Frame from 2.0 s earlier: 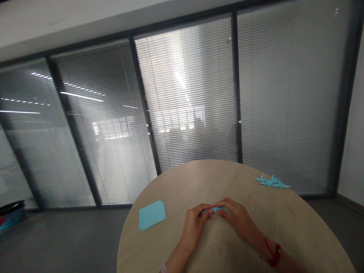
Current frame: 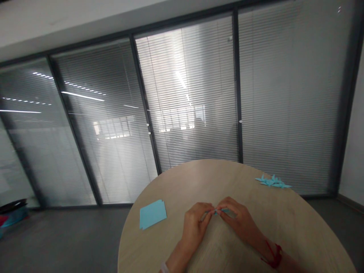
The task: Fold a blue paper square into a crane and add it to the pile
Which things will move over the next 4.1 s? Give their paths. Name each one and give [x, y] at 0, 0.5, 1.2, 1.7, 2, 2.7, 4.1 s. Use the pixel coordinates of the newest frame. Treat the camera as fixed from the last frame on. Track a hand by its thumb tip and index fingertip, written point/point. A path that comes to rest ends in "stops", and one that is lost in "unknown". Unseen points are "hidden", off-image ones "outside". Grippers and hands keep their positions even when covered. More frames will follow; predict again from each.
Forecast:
partly folded blue paper crane: [216, 211] [215, 210] [214, 210] [213, 210] [213, 209] [210, 207] [212, 212]
left hand: [213, 212]/[216, 211] [212, 209]/[213, 209] [210, 207]/[213, 210] [207, 205]/[210, 214] [208, 204]/[212, 207] [216, 213]/[206, 196] [213, 208]/[213, 209]

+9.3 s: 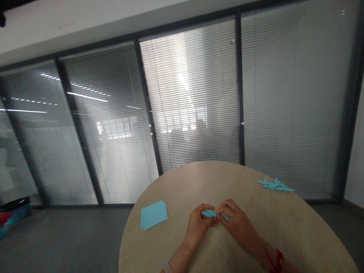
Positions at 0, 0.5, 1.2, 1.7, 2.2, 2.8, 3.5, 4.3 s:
left hand: [217, 219]/[215, 210] [220, 217]/[215, 210] [214, 219]/[215, 210] [213, 215]/[214, 209] [215, 217]/[217, 210] [215, 217]/[216, 209] [214, 213]/[214, 209] [216, 217]/[209, 197]

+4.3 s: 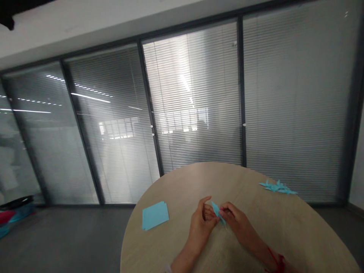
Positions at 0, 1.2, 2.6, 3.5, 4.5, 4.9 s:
partly folded blue paper crane: [217, 212] [221, 212] [223, 212] [215, 213] [218, 218] [219, 222]
left hand: [218, 219]/[211, 198] [214, 216]/[212, 198] [224, 222]/[221, 220] [216, 213]/[211, 207] [217, 213]/[215, 214] [215, 211]/[215, 214]

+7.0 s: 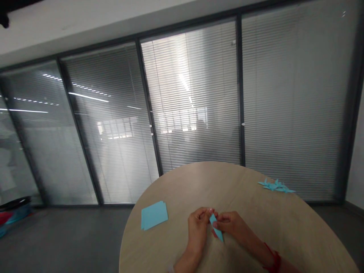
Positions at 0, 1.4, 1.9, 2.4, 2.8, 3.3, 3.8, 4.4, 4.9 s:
partly folded blue paper crane: [216, 227] [211, 215] [214, 225] [217, 223] [217, 221] [217, 219] [218, 221] [217, 219] [221, 226]
left hand: [213, 208]/[216, 216] [210, 206]/[211, 212] [215, 213]/[213, 220] [215, 215]/[214, 218] [215, 215]/[216, 217] [215, 213]/[216, 217] [219, 215]/[214, 224] [215, 212]/[217, 219] [218, 215]/[217, 222]
right hand: [213, 223]/[215, 232] [214, 218]/[215, 227] [216, 222]/[211, 223] [216, 218]/[215, 222] [216, 215]/[217, 220] [216, 217]/[218, 212] [214, 216]/[217, 215] [214, 220]/[215, 222] [214, 223]/[217, 234]

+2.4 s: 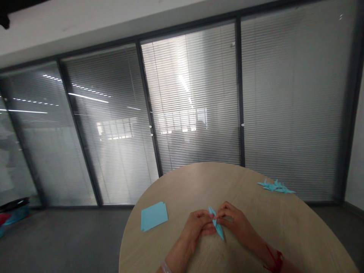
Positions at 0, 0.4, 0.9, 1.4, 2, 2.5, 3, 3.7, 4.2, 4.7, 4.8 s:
left hand: [215, 215]/[214, 218] [215, 216]/[216, 218] [215, 214]/[216, 218] [219, 216]/[214, 224] [215, 213]/[217, 220] [218, 215]/[217, 222] [215, 210]/[216, 223] [210, 207]/[214, 219] [212, 208]/[214, 220] [213, 209]/[213, 217] [214, 211]/[213, 212]
right hand: [216, 218]/[215, 223] [216, 216]/[217, 220] [216, 217]/[218, 213] [214, 216]/[217, 216] [214, 221]/[215, 222] [214, 224]/[217, 235] [213, 223]/[217, 236] [217, 215]/[216, 232] [214, 215]/[215, 230] [214, 222]/[216, 233] [214, 223]/[216, 235]

